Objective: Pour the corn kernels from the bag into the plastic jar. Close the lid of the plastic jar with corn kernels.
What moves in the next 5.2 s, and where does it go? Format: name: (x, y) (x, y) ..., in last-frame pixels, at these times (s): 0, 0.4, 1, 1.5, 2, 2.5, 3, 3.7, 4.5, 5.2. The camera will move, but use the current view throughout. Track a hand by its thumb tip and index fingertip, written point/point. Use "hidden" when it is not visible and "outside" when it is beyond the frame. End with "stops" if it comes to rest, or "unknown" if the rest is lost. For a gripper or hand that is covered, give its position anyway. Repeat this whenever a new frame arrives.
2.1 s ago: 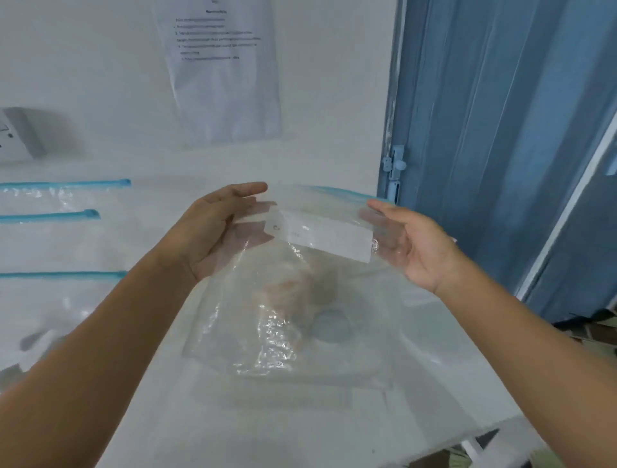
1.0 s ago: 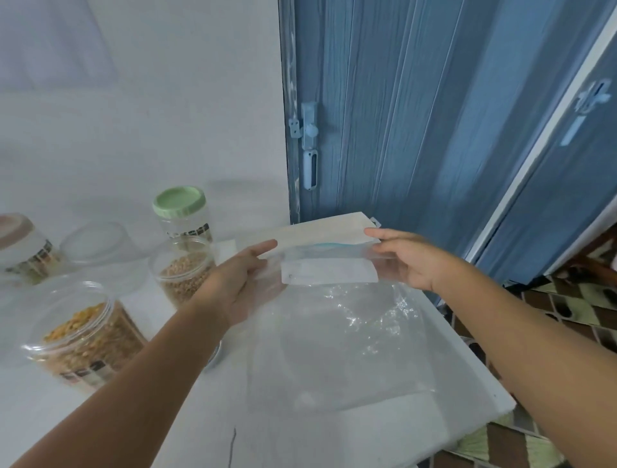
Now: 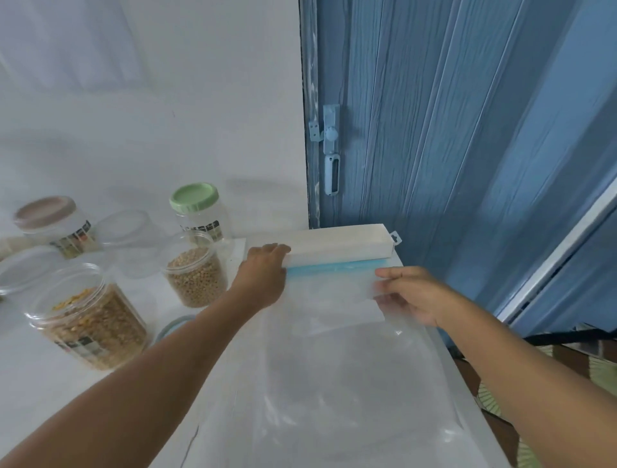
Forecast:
empty clear zip bag: (347, 355) (347, 350) (339, 322) (336, 325) (333, 344) (335, 343) (331, 345) (345, 337) stops
long white box: (323, 245) (332, 236) (331, 216) (325, 247) stops
pale blue jar lid: (175, 333) (175, 333) (175, 333) (175, 333) (175, 333) (175, 333) (175, 333) (173, 336) (171, 341) (66, 282)
left hand: (279, 269)/(285, 249) (283, 237)/(298, 226) (282, 223)/(293, 212) (287, 253)/(300, 249) (331, 326)/(327, 283) (339, 389)/(334, 325) (340, 396)/(332, 325) (216, 315)/(209, 303) (92, 326)/(49, 294) (76, 325)/(62, 277)
right hand: (376, 289)/(374, 276) (380, 286)/(378, 273) (369, 256)/(364, 247) (362, 272)/(382, 255) (329, 305)/(341, 278) (334, 358)/(346, 310) (334, 359)/(347, 311) (308, 324)/(314, 302) (156, 373)/(194, 317) (28, 305)/(54, 249)

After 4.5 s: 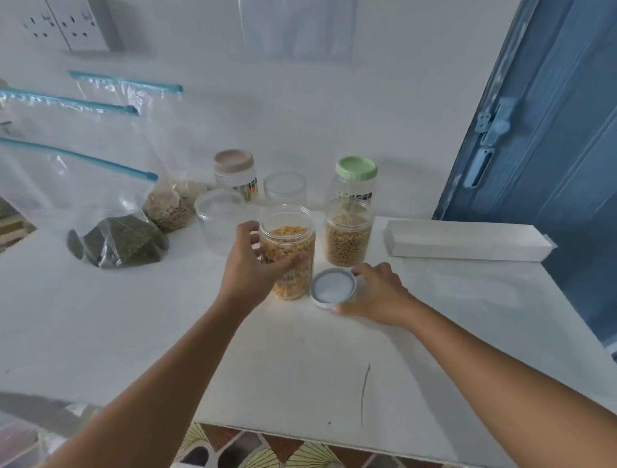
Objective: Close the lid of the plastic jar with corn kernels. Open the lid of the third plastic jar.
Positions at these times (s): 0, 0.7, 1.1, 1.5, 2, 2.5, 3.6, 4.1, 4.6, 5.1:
plastic jar of corn kernels: (288, 256) (284, 257) (288, 256) (283, 242) (274, 235) (280, 228) (281, 221) stops
pale blue jar lid: (333, 288) (284, 214) (283, 215) (278, 203) (277, 198) (285, 193) (290, 191) stops
clear empty plastic container: (223, 220) (223, 220) (223, 220) (223, 220) (223, 220) (223, 220) (249, 226) (247, 226) (247, 227) (253, 222)
empty labelled plastic jar: (237, 183) (237, 183) (237, 183) (237, 183) (237, 183) (237, 183) (237, 183) (236, 186) (214, 204) (194, 247)
pink jar lid: (233, 160) (233, 160) (233, 160) (233, 160) (233, 160) (233, 160) (233, 160) (233, 161) (211, 173) (185, 212)
left hand: (302, 257)/(263, 225) (296, 252)/(276, 213) (295, 256)/(279, 215) (298, 238)/(277, 205) (288, 234)/(278, 197) (297, 229)/(281, 196) (252, 231)/(245, 196) (233, 186)/(209, 163) (214, 199)/(198, 178) (185, 246)/(172, 213)
right hand: (330, 310)/(349, 272) (275, 227)/(283, 188) (275, 233)/(271, 196) (255, 210)/(302, 198) (258, 205)/(295, 202) (264, 199)/(304, 188) (277, 215)/(284, 183) (240, 224)/(244, 208) (239, 226)/(243, 206) (256, 228)/(248, 214)

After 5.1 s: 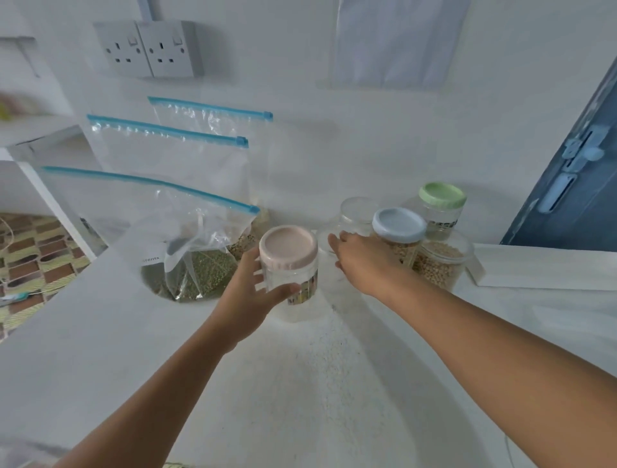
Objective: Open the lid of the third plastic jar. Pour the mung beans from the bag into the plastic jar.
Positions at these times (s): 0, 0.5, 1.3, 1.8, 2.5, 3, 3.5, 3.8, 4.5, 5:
empty labelled plastic jar: (292, 283) (308, 299) (340, 307) (340, 305) (342, 305) (344, 304) (342, 298) (344, 296) (349, 302) (351, 300)
pink jar lid: (288, 246) (304, 260) (341, 268) (340, 264) (341, 266) (343, 263) (403, 247) (413, 328) (411, 336) (411, 336)
left hand: (299, 286)/(269, 247) (327, 303)/(299, 250) (353, 313)/(330, 259) (342, 314)/(329, 263) (351, 307)/(331, 256) (347, 308)/(335, 260) (348, 308)/(333, 257) (351, 311)/(334, 255) (341, 318)/(341, 263) (176, 238)/(173, 238)
right hand: (348, 260)/(339, 244) (293, 260)/(308, 229) (335, 292)/(327, 240) (328, 274)/(336, 235) (342, 293)/(321, 240) (344, 294)/(324, 241) (401, 274)/(416, 225) (411, 349)/(423, 305) (354, 295)/(363, 246) (298, 246)/(293, 225)

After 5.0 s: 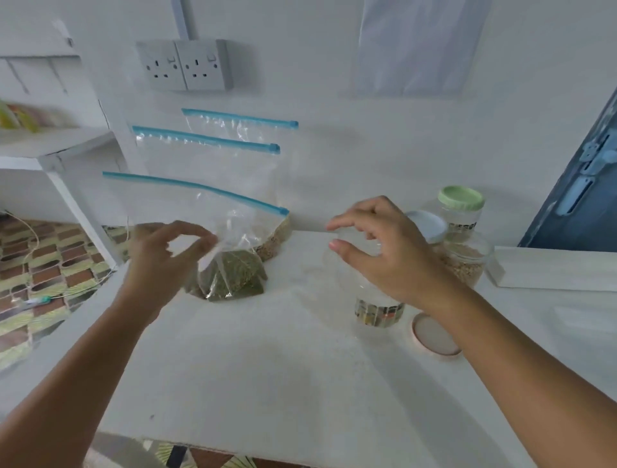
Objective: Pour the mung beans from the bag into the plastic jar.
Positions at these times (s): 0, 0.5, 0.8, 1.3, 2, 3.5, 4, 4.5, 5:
zip bag of mung beans: (212, 246) (206, 242) (203, 222) (248, 256) (242, 267) (246, 276) (253, 265) (272, 259) (272, 263)
left hand: (217, 236)/(214, 236) (144, 208)/(149, 199) (137, 184)/(137, 173) (182, 190)/(183, 180) (311, 160)/(316, 148) (167, 171)/(171, 160) (196, 172)/(179, 152) (244, 138)/(241, 155) (234, 174)/(244, 179)
right hand: (333, 243)/(327, 224) (253, 225)/(245, 214) (263, 188)/(254, 175) (319, 179)/(337, 168) (307, 182)/(311, 173) (286, 188)/(301, 157) (273, 180)/(286, 186) (277, 175)/(293, 185) (301, 165)/(312, 183)

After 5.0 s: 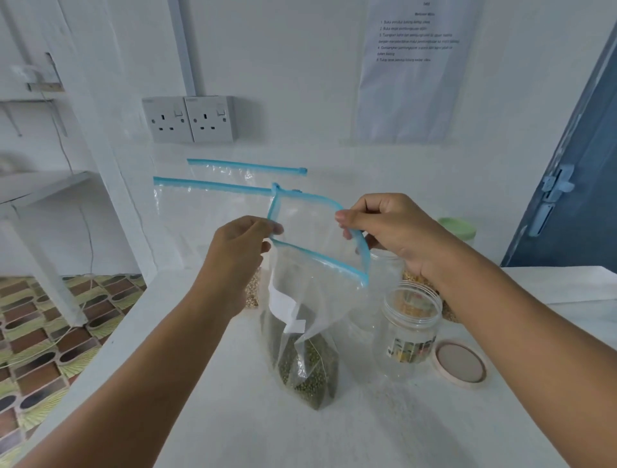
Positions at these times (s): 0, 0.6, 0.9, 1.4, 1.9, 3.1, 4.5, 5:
zip bag of mung beans: (307, 311) (316, 318) (329, 333) (334, 337) (345, 339) (324, 331) (326, 342) (329, 344)
left hand: (270, 227)/(283, 232) (284, 224)/(296, 229) (336, 266)/(348, 265) (278, 306)/(282, 307) (286, 329)/(290, 320) (235, 289)/(239, 276) (225, 292)/(228, 282) (229, 280)/(227, 276)
right hand: (339, 216)/(348, 232) (341, 212)/(352, 215) (306, 223)/(299, 226) (355, 239)/(331, 241) (373, 243)/(347, 242) (406, 262)/(385, 248) (409, 276)/(387, 263) (409, 278)/(387, 265)

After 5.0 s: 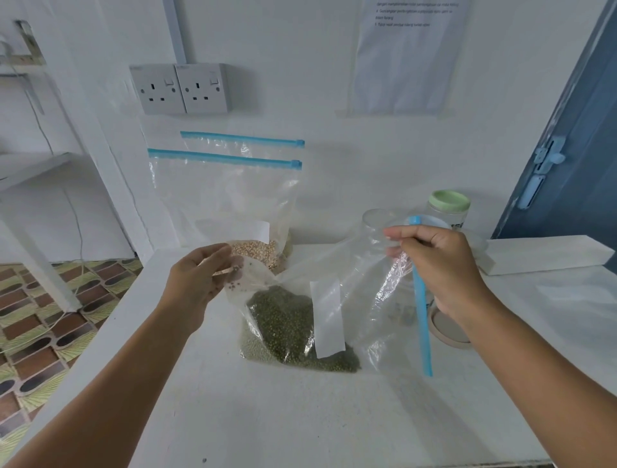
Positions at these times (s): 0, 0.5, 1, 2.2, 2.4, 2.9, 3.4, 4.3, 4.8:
zip bag of mung beans: (333, 309) (333, 309) (330, 306) (329, 302) (329, 306) (327, 307) (315, 302) (296, 307) (296, 309)
left hand: (232, 252)/(229, 248) (238, 258)/(228, 255) (226, 254)/(215, 248) (243, 265)/(250, 251) (245, 284)/(257, 271) (239, 289)/(253, 281) (224, 273)/(229, 260) (209, 284)/(219, 273) (213, 305)/(223, 282)
right hand: (409, 244)/(388, 232) (407, 243)/(388, 231) (411, 245)/(389, 233) (415, 243)/(395, 229) (409, 248)/(389, 235) (407, 247)/(387, 234) (401, 236)/(381, 224) (358, 253)/(347, 237) (357, 267)/(337, 260)

